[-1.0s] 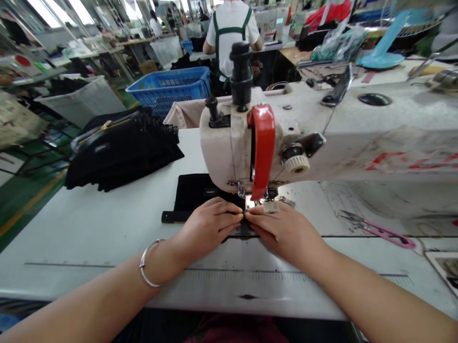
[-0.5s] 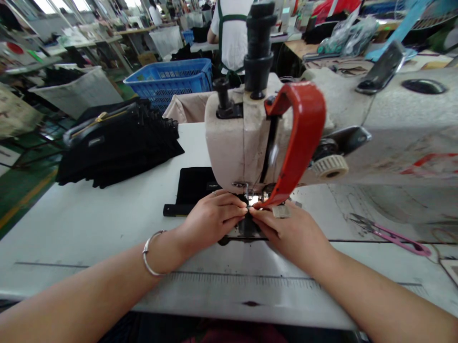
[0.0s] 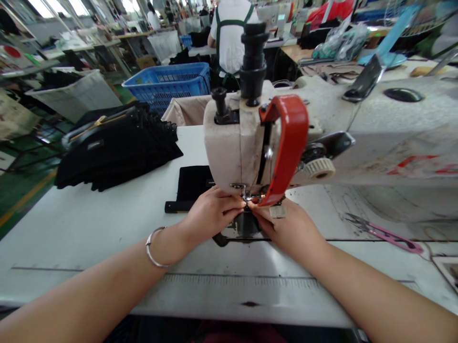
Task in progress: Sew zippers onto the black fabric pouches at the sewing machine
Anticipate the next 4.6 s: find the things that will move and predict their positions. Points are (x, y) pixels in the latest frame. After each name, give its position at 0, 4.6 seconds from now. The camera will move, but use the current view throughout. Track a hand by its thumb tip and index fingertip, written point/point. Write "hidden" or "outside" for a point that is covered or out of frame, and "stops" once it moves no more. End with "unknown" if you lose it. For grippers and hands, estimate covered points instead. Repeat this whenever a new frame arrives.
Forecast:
black zippered fabric pouch: (100, 148) (116, 209)
left hand: (242, 209)/(244, 208) (105, 214)/(119, 221)
right hand: (258, 213)/(249, 206) (314, 246)/(311, 238)

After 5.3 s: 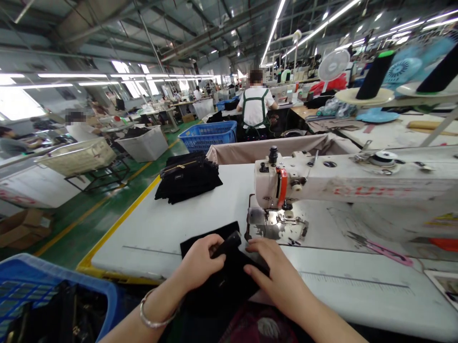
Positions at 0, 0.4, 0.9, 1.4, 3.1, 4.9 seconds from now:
black zippered fabric pouch: (218, 273) (241, 296) (247, 303) (251, 304) (229, 250) (238, 222)
left hand: (222, 257)/(225, 254) (235, 260)/(238, 247) (240, 260)/(240, 251) (240, 259)/(239, 254) (252, 218)/(254, 221) (261, 228)/(272, 223)
right hand: (250, 265)/(248, 252) (259, 269)/(263, 277) (266, 275)/(278, 295) (266, 272)/(283, 294) (316, 260)/(301, 247) unknown

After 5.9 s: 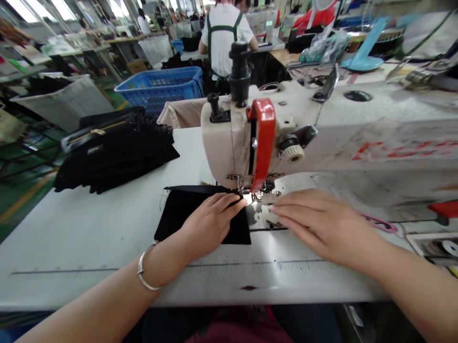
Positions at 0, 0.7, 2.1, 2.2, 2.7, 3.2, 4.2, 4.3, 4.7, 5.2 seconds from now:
black zippered fabric pouch: (197, 212) (198, 211) (196, 207) (196, 207) (199, 208) (198, 210) (202, 201) stops
left hand: (229, 217)/(245, 204) (229, 218)/(247, 205) (224, 228)/(244, 214) (223, 225)/(242, 212) (225, 214)/(237, 206) (231, 223)/(247, 213) (237, 229)/(246, 224) (236, 229)/(246, 224) (235, 227)/(245, 224) (237, 228)/(245, 228)

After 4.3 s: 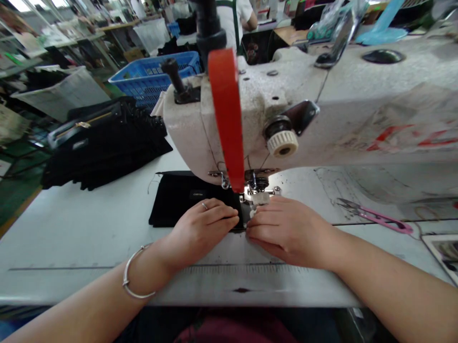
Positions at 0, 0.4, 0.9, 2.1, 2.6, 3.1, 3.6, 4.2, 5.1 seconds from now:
black zippered fabric pouch: (193, 197) (194, 197) (195, 197) (189, 176) (177, 207) (221, 261) (221, 265) (217, 251) (213, 237)
left hand: (231, 226)/(241, 221) (229, 225)/(240, 222) (230, 226)/(240, 226) (227, 194)/(235, 196) (226, 198)/(233, 197) (224, 221)/(247, 213) (231, 218)/(244, 214) (225, 218)/(244, 210) (227, 295)/(244, 283)
right hand: (252, 239)/(248, 240) (250, 234)/(244, 232) (255, 225)/(246, 225) (252, 213)/(242, 206) (250, 213)/(240, 208) (249, 231)/(245, 232) (245, 235)/(246, 232) (250, 239)/(253, 240) (253, 300)/(249, 302)

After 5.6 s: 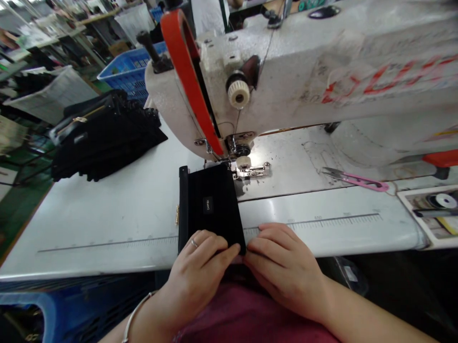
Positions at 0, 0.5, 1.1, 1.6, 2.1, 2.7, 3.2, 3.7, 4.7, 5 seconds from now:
black zippered fabric pouch: (210, 210) (210, 209) (207, 206) (205, 188) (203, 171) (191, 156) (188, 149) (186, 150) (202, 207) (201, 206)
left hand: (229, 253)/(241, 247) (227, 250)/(241, 246) (226, 259)/(238, 256) (225, 232)/(236, 228) (223, 204)/(234, 204) (222, 179)/(231, 182) (222, 171)/(229, 172) (222, 171)/(228, 171) (216, 195)/(233, 183) (216, 195)/(229, 179)
right hand: (251, 259)/(243, 260) (255, 259)/(246, 258) (250, 261)/(237, 254) (248, 237)/(235, 233) (242, 214)/(235, 213) (241, 197)/(235, 190) (239, 198)/(232, 193) (238, 197)/(231, 193) (243, 198)/(236, 194) (243, 196)/(233, 184)

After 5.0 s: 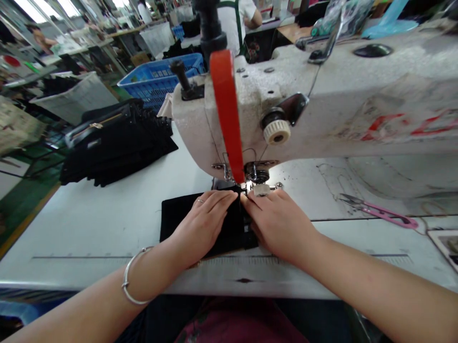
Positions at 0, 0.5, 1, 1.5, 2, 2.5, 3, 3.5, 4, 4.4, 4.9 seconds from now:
black zippered fabric pouch: (208, 224) (207, 225) (204, 213) (204, 213) (196, 192) (193, 177) (204, 174) (194, 183) stops
left hand: (224, 213)/(239, 198) (223, 216)/(241, 203) (230, 224)/(247, 211) (236, 242)/(246, 224) (235, 215)/(242, 204) (227, 205)/(233, 197) (223, 198)/(231, 196) (231, 207)/(235, 196) (235, 209)/(237, 211) (237, 206)/(242, 205) (234, 205)/(241, 206)
right hand: (253, 217)/(243, 202) (256, 225)/(244, 211) (255, 225)/(246, 218) (257, 224)/(244, 213) (260, 217)/(245, 206) (269, 197)/(272, 198) (263, 197)/(273, 204) (251, 202)/(251, 207) (251, 207)/(254, 207) (249, 207)/(244, 205) (250, 209)/(246, 207)

